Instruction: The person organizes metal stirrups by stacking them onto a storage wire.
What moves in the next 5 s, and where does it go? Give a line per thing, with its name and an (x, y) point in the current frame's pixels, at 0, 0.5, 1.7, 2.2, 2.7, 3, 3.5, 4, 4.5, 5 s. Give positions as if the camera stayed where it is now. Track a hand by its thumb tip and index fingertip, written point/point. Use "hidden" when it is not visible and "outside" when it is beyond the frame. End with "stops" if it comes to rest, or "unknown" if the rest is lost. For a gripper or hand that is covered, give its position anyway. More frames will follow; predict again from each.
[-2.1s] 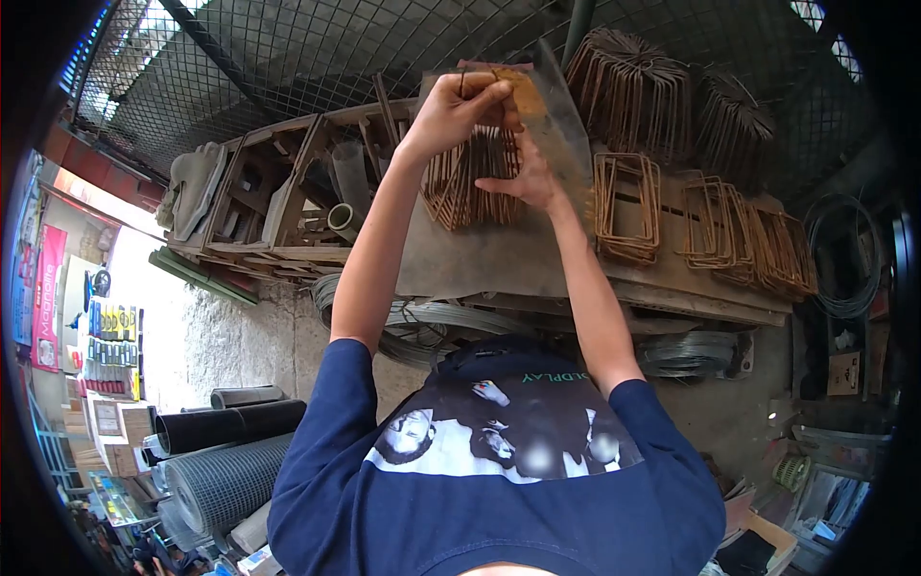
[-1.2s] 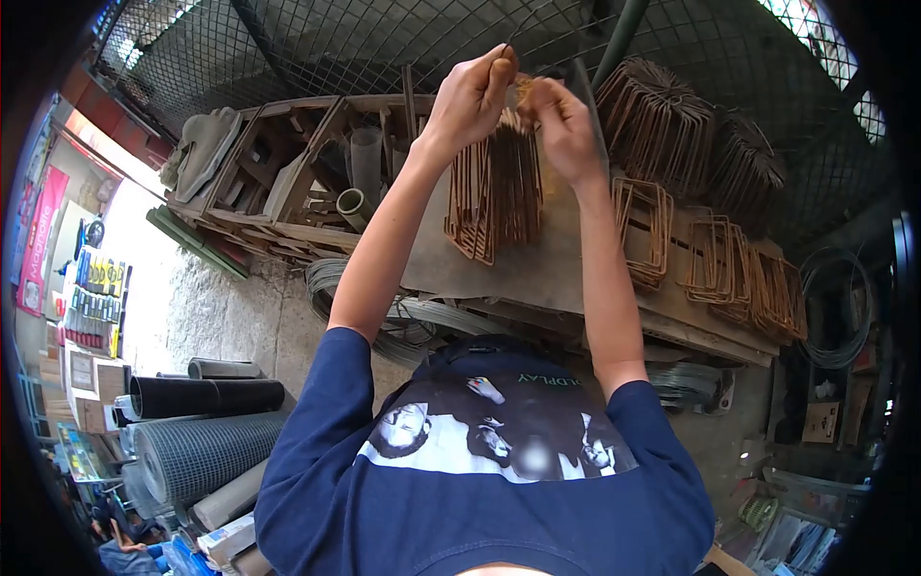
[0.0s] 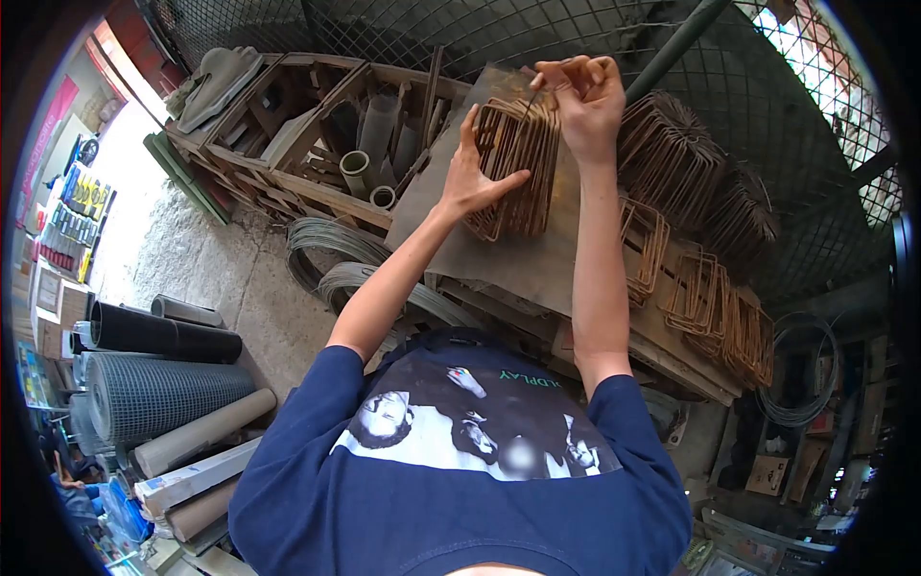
bundle of rusty stirrups: (515, 166) (523, 148) (537, 156) (537, 163) (531, 156) (533, 159) (541, 170) (542, 163) (532, 160) (526, 156)
thin storage wire: (538, 86) (555, 75) (590, 76) (566, 85) (567, 83) (575, 92) (586, 116) (588, 100) (584, 99) (571, 92)
rusty rectangular stirrup: hidden hidden hidden hidden hidden hidden hidden (639, 246) (647, 233) (695, 196)
left hand: (527, 175)/(476, 105) (531, 152)/(490, 88) (583, 57)/(587, 105) (573, 101)/(575, 100) (571, 99)/(574, 105) (575, 104)/(572, 107) (600, 131)/(583, 135) (600, 108)/(590, 124) (600, 110)/(587, 126) (584, 107)/(570, 121)
right hand: (548, 67)/(579, 75) (559, 41)/(585, 54) (613, 67)/(624, 73) (613, 50)/(612, 61) (640, 50)/(618, 71) (650, 67)/(618, 75) (600, 249)/(653, 236) (624, 249)/(672, 248) (647, 240)/(684, 250) (693, 215)/(708, 207)

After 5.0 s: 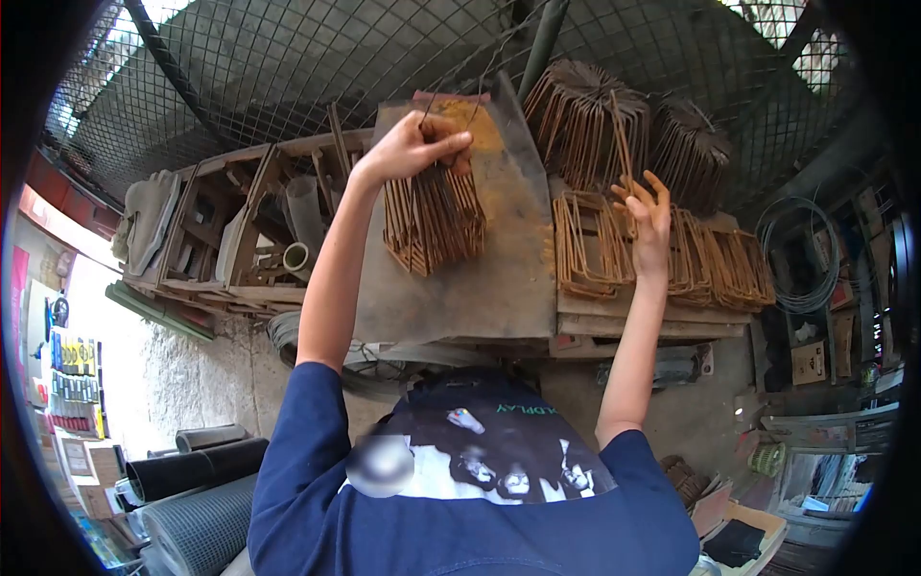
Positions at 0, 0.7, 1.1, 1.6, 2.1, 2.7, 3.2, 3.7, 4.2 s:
bundle of rusty stirrups: (433, 216) (434, 222) (434, 223) (438, 223) (447, 228) (448, 225) (459, 231) (459, 241) (453, 244)
thin storage wire: (452, 127) (459, 135) (458, 131) (468, 128) (479, 134) (459, 125) (455, 116) (454, 128) (459, 132)
rusty rectangular stirrup: (626, 170) (586, 76) (506, 156) (509, 185) (502, 205) (487, 199) (498, 206) (509, 206) (500, 215)
left hand: (471, 138)/(464, 156) (482, 154)/(477, 161) (481, 141)/(477, 106) (487, 135)/(485, 138) (499, 141)/(500, 162) (471, 118)/(471, 147) (459, 107)/(469, 133) (465, 122)/(475, 151) (466, 125)/(482, 150)
right hand: (630, 195)/(644, 172) (604, 119)/(614, 78) (534, 215)/(552, 143) (519, 243)/(552, 169) (494, 255)/(514, 175) (457, 240)/(486, 162) (466, 230)/(495, 179) (469, 226)/(512, 190) (466, 223)/(517, 192)

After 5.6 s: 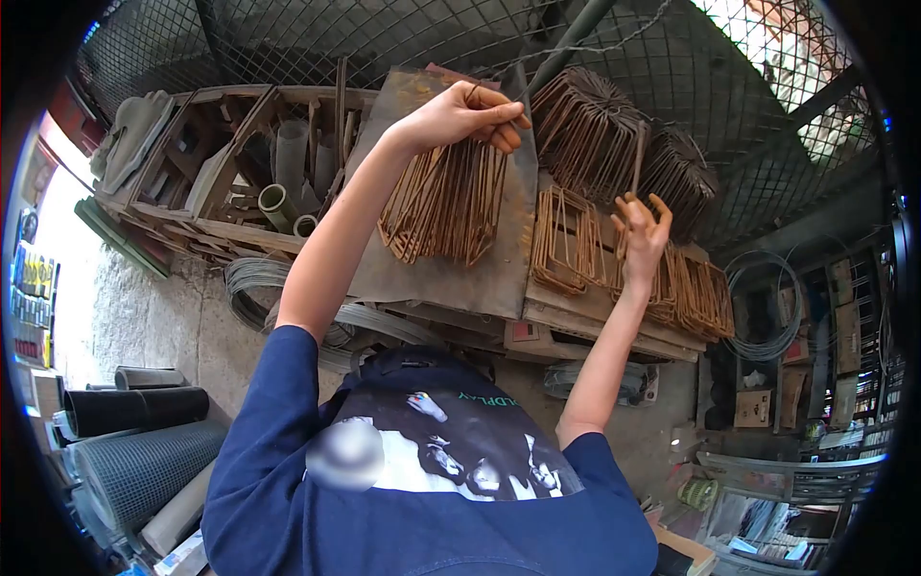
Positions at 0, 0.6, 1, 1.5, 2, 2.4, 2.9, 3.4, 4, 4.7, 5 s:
bundle of rusty stirrups: (443, 202) (447, 206) (445, 203) (462, 205) (464, 202) (468, 203) (478, 203) (477, 204) (472, 208) stops
thin storage wire: (497, 107) (504, 121) (495, 106) (504, 98) (500, 94) (500, 88) (505, 86) (507, 89) (513, 83) stops
rusty rectangular stirrup: (635, 184) (655, 75) (538, 130) (535, 155) (534, 164) (520, 188) (523, 190) (523, 192) hidden hidden hidden
rusty rectangular stirrup: hidden hidden hidden hidden hidden hidden hidden (579, 240) (676, 70) (565, 116) (557, 127)
left hand: (518, 110)/(522, 126) (522, 127)/(525, 140) (516, 114)/(517, 94) (522, 104)/(530, 101) (506, 90)/(515, 107) (506, 91)/(513, 132) (512, 91)/(511, 133) (511, 86)/(511, 134) (513, 83)/(519, 122) (503, 87)/(511, 101) (509, 85)/(518, 85)
right hand: (628, 202)/(649, 194) (660, 109)/(682, 94) (557, 186)/(603, 140) (518, 209)/(577, 162) (507, 222)/(569, 176) (486, 232)/(544, 196) (540, 222)/(586, 214) (566, 238)/(612, 233) (687, 111)/(699, 95) (555, 199)/(606, 142) (542, 214)/(598, 154)

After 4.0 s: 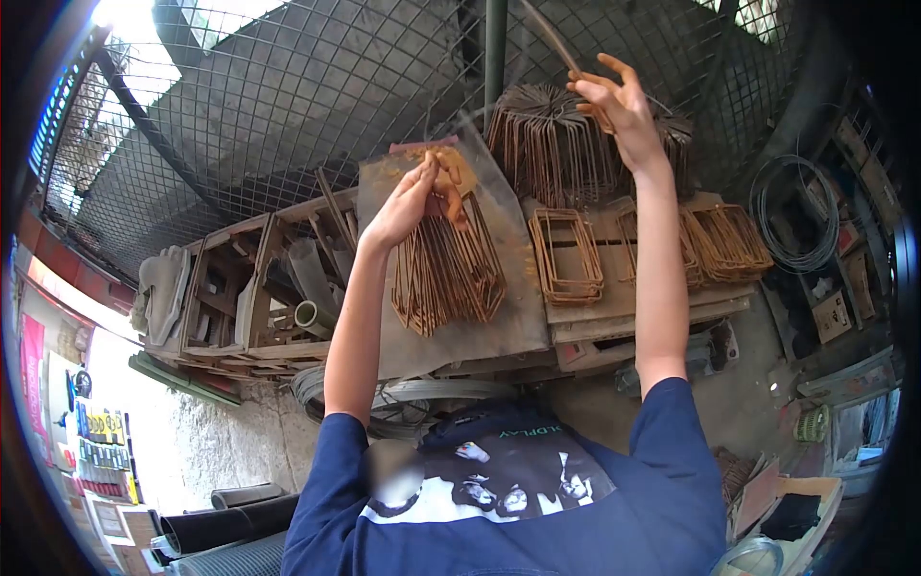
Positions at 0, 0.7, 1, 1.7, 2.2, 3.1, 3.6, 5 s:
rusty rectangular stirrup: (561, 52) (489, 155) (488, 169) (492, 208) (493, 236) (477, 239) hidden hidden
left hand: (428, 154)/(454, 182) (425, 160)/(443, 164) (427, 157)/(442, 148) (433, 160)/(457, 176) (420, 147)/(425, 193) (415, 156)/(413, 208) (427, 172)/(423, 228) (424, 161)/(456, 207)
right hand: (586, 86)/(601, 58) (513, 234)/(539, 156) (509, 252)/(538, 171) (501, 277)/(538, 201) (485, 289)/(518, 232) (463, 310)/(493, 247) (448, 297)/(483, 221) (459, 286)/(474, 228)

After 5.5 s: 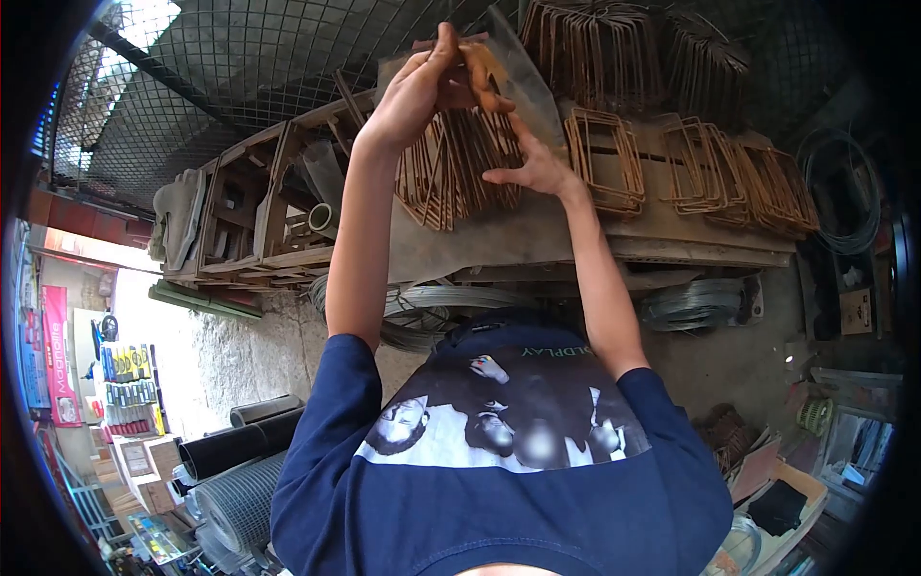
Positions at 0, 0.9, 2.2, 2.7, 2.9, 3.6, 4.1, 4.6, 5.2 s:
bundle of rusty stirrups: (455, 164) (464, 163) (446, 159) (442, 152) (432, 156) (434, 154) (421, 131) (424, 116) (433, 135)
thin storage wire: (449, 40) (445, 71) (413, 47) (411, 41) (408, 49) (421, 68) (411, 58) stops
left hand: (442, 28)/(481, 88) (426, 31)/(463, 82) outside/(401, 37) (382, 8)/outside (379, 2)/outside (460, 178)/(395, 125) (442, 148)/(384, 113) (487, 155)/(395, 114) (469, 136)/(383, 108)
right hand: (487, 177)/(499, 110) (511, 91)/(477, 69) (425, 76)/(424, 61) (406, 54)/(394, 64) (411, 46)/(396, 60) outside/(433, 40) outside/(420, 29) outside/(435, 34) outside/(425, 16)

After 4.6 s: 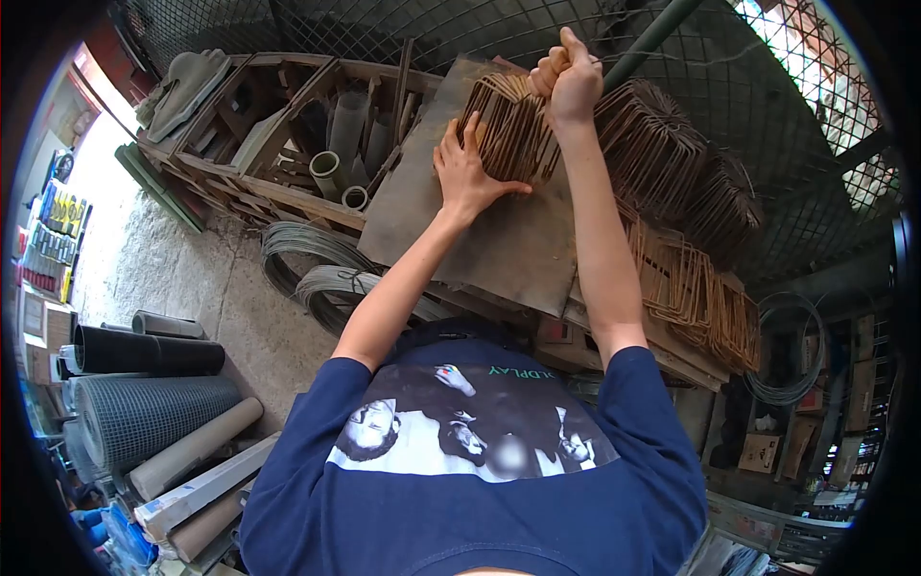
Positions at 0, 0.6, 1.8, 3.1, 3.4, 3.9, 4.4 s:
bundle of rusty stirrups: (509, 132) (513, 154) (525, 168) (524, 174) (525, 176) (518, 178) (515, 177)
thin storage wire: (547, 84) (543, 78) (580, 81) (562, 98) stops
left hand: (529, 193)/(475, 113) (531, 171)/(470, 102) (564, 64)/(573, 96) (571, 114)/(568, 116) (581, 111)/(558, 120) (580, 113)/(564, 120) (584, 114)/(565, 124)
right hand: (574, 31)/(575, 78) (566, 15)/(574, 57) (586, 70)/(577, 64) (598, 81)/(586, 74) (619, 133)/(635, 134) (607, 237)/(659, 247) (618, 251)/(662, 261)

